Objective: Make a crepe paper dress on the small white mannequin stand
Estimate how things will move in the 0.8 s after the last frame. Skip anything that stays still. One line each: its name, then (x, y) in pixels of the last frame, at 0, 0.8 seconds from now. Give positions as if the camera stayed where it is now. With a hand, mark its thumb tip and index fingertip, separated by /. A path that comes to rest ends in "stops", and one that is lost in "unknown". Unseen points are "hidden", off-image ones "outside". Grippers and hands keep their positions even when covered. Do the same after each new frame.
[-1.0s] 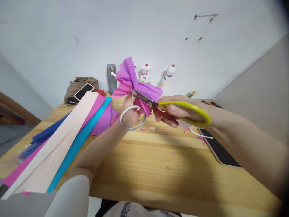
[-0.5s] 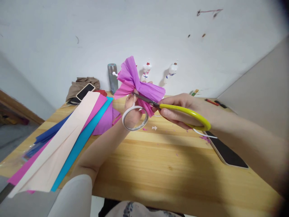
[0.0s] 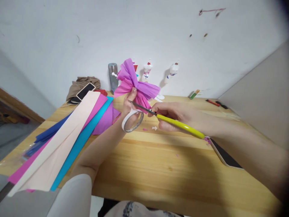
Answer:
scissors with red and yellow handles: (158, 116) (154, 145)
thin roll of white tape: (133, 121) (134, 153)
right hand: (152, 129)/(160, 124) (157, 150)/(151, 152)

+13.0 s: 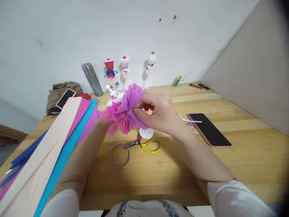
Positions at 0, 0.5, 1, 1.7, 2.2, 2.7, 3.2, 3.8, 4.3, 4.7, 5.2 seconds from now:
small white mannequin stand with pink and purple crepe dress: (126, 109) (127, 112) (123, 106) (122, 98) (117, 95) (120, 96) (125, 96) stops
right hand: (140, 107)/(142, 115) (134, 111)/(142, 110) (140, 105)/(140, 109) (137, 107)/(136, 111) (145, 124)/(147, 127) (135, 103)/(132, 105) (131, 98)/(126, 100) (134, 99)/(125, 101) stops

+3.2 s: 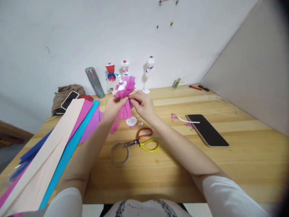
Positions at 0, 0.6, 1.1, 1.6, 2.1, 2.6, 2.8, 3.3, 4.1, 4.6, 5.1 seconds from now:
small white mannequin stand with pink and purple crepe dress: (125, 97) (127, 97) (126, 97) (126, 97) (126, 96) (127, 97) (129, 99) (130, 100) (130, 103) stops
right hand: (131, 100)/(126, 101) (133, 100)/(125, 102) (133, 100)/(125, 102) (133, 101)/(124, 101) (133, 101)/(124, 101) (132, 101)/(126, 101) (132, 99)/(131, 100) (132, 100)/(131, 100) (130, 103)/(132, 99) (129, 103)/(132, 98) (133, 103)/(135, 97)

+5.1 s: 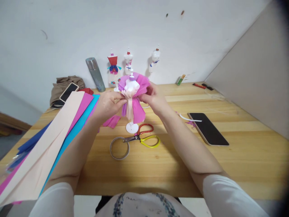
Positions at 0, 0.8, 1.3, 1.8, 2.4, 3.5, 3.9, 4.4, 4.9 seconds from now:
small white mannequin stand with pink and purple crepe dress: (132, 98) (134, 99) (134, 101) (134, 103) (133, 103) (133, 104) stops
left hand: (124, 100)/(126, 101) (126, 102)/(124, 108) (129, 104)/(126, 112) (129, 104)/(127, 111) (129, 105)/(127, 110) (121, 107)/(122, 115) (123, 106)/(124, 115) (124, 106)/(125, 110) (123, 107)/(122, 110)
right hand: (137, 97)/(139, 91) (144, 87)/(145, 86) (129, 87)/(146, 89) (132, 88)/(149, 90) (131, 88)/(149, 90) (132, 89)/(150, 91) (131, 89)/(149, 93) (131, 90)/(147, 94) (129, 91)/(146, 95)

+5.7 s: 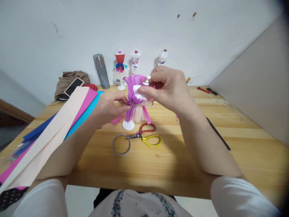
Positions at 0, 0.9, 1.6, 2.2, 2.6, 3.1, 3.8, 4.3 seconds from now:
small white mannequin stand with pink and purple crepe dress: (136, 103) (134, 102) (134, 101) (133, 97) (133, 93) stops
scissors with red and yellow handles: (140, 136) (140, 136) (140, 136) (140, 136) (140, 136) (140, 136) (140, 135) (146, 133)
thin roll of white tape: (121, 145) (121, 145) (121, 145) (121, 145) (121, 145) (121, 145) (121, 145) (127, 142)
left hand: (129, 106)/(127, 106) (132, 105)/(127, 104) (129, 105)/(127, 103) (121, 100)/(122, 95) (119, 114)/(116, 120) (119, 124)/(114, 126) (119, 111)/(113, 116) unknown
right hand: (136, 89)/(154, 92) (134, 82)/(147, 92) (136, 84)/(131, 80) (135, 71)/(128, 73) (136, 71)/(130, 74) (136, 64)/(129, 65) (150, 137)/(142, 132) (157, 133)/(147, 128)

